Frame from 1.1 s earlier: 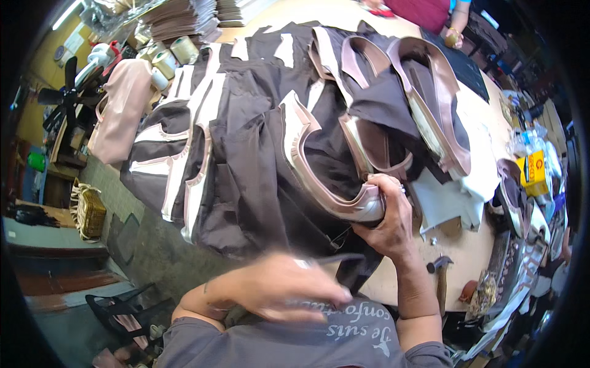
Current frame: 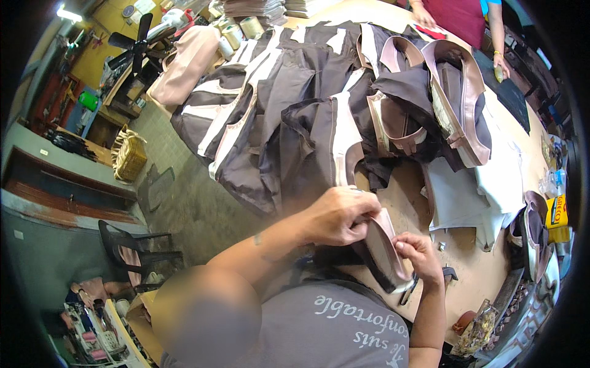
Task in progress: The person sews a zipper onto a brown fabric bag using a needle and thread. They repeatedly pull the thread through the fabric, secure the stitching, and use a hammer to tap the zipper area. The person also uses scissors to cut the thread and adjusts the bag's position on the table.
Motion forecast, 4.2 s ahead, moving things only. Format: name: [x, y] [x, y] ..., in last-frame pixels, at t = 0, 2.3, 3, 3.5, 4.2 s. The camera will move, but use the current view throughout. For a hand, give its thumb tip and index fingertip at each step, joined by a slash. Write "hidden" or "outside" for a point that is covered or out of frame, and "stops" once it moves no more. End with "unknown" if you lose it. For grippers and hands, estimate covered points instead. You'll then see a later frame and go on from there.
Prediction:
brown fabric bag with pink trim: [336, 175] [341, 183] [355, 187] [356, 188] [369, 199]
black thread snips: [408, 291] [408, 291] [408, 291] [409, 284] [409, 279]
left hand: [360, 221]/[375, 213] [371, 264]/[373, 236] [368, 256]/[378, 232] [380, 241]/[384, 229] [396, 264]/[400, 254]

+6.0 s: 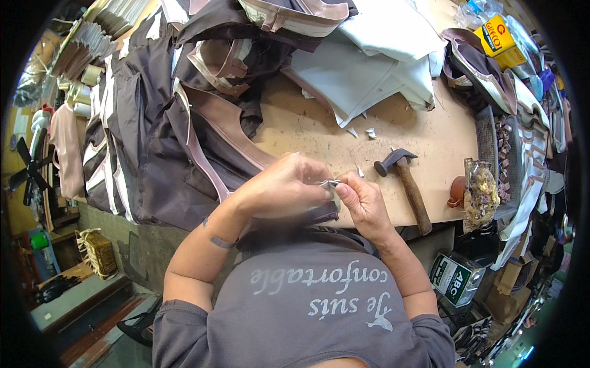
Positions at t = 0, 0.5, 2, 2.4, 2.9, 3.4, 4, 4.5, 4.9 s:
black thread snips: [336, 185] [354, 169] stops
left hand: [329, 202]/[329, 194] [292, 196]/[283, 179] [296, 236]/[300, 221] [293, 231]/[295, 217] [284, 221]/[283, 203] [290, 211]/[284, 196] [296, 210]/[290, 198] [301, 213]/[298, 204] [287, 203]/[285, 196]
right hand: [336, 186]/[337, 191] [354, 177]/[358, 165] [298, 206]/[291, 202] [340, 155]/[339, 160] [302, 218]/[302, 216] [306, 206]/[303, 197] [313, 205]/[307, 193] [309, 186]/[310, 188] [307, 204]/[304, 199]

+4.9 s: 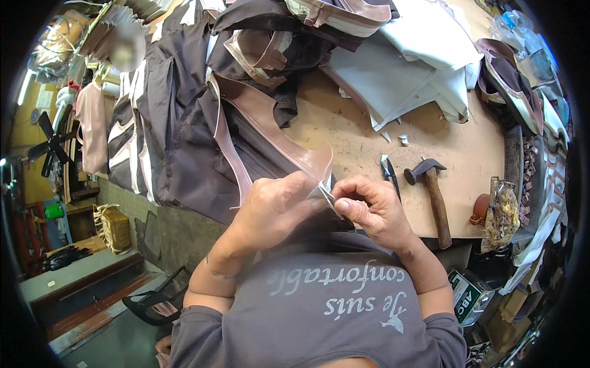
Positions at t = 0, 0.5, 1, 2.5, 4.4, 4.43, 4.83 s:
brown fabric bag with pink trim: [262, 155] [261, 156] [262, 152] [240, 154] [253, 164] stops
left hand: [316, 201]/[314, 194] [320, 204]/[321, 195] [310, 201]/[314, 186] [322, 210]/[312, 193] [289, 233]/[296, 217] [289, 232]/[295, 216] [301, 224]/[302, 213]
right hand: [335, 204]/[333, 199] [340, 210]/[338, 190] [346, 204]/[342, 185] [333, 197]/[331, 179] [313, 206]/[308, 191] [314, 205]/[310, 191] [321, 210]/[316, 186]

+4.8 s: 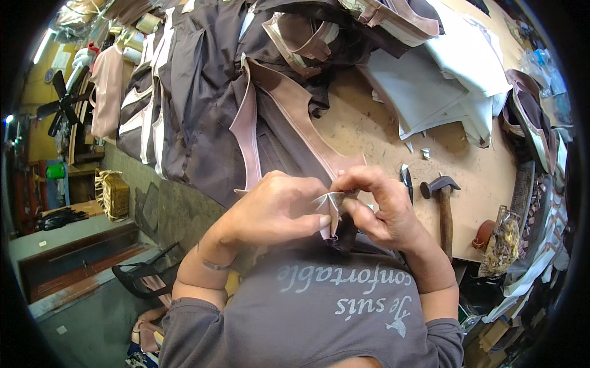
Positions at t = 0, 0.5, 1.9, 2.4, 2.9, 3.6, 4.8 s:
brown fabric bag with pink trim: [286, 152] [286, 153] [292, 163] [291, 164] [292, 166] [294, 169] [294, 178]
left hand: [322, 221]/[324, 210] [337, 218]/[332, 215] [334, 239]/[322, 223] [332, 241]/[319, 225] [324, 250]/[305, 233] [322, 225]/[325, 217] [307, 247]/[322, 240]
right hand: [344, 210]/[345, 185] [343, 220]/[346, 206] [346, 208]/[345, 202] [345, 208]/[344, 202] [346, 218]/[345, 206] [355, 221]/[349, 214] [338, 238]/[340, 232]

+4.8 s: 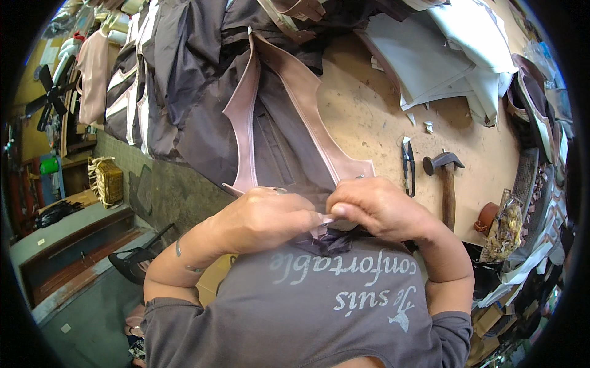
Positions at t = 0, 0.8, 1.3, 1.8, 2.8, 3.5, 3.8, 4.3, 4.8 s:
brown fabric bag with pink trim: [286, 149] [284, 150] [283, 151] [281, 144] [284, 126] [252, 114] [268, 130] [273, 131] [261, 129]
left hand: [301, 226]/[318, 218] [303, 230]/[313, 223] [309, 225]/[309, 218] [305, 239]/[300, 224] [349, 210]/[365, 178] [335, 214]/[335, 203] [361, 160]/[361, 147] [354, 174]/[366, 157] [337, 151]/[345, 138]
right hand: [335, 216]/[337, 209] [333, 227]/[331, 216] [328, 230]/[332, 222] [321, 233]/[333, 229] [388, 171]/[396, 146] [313, 95]/[280, 78] [429, 167]/[444, 147] [375, 133]/[382, 125] [364, 104]/[362, 83]

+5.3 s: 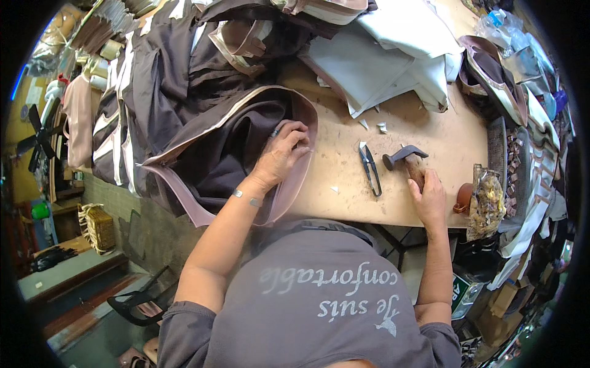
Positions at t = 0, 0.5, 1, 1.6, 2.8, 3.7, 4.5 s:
brown fabric bag with pink trim: [230, 156] [232, 157] [232, 158] [238, 165] [180, 231] [262, 201] [263, 206]
black thread snips: [370, 167] [370, 167] [370, 167] [370, 167] [365, 157] [363, 172] [349, 165]
hammer with wooden handle: [416, 175] [352, 159] [350, 180] [407, 173] stops
left hand: [307, 152]/[303, 141] [301, 148]/[299, 141] [288, 142]/[298, 123] [178, 167]/[180, 162] [89, 212]/[101, 212] [325, 162]/[327, 152] [333, 167]/[336, 157]
right hand: [412, 183]/[421, 167] [352, 157]/[345, 137] [348, 181]/[326, 158] [400, 176]/[403, 153] [359, 184]/[361, 168] [363, 181]/[348, 155] [350, 166]/[337, 179]

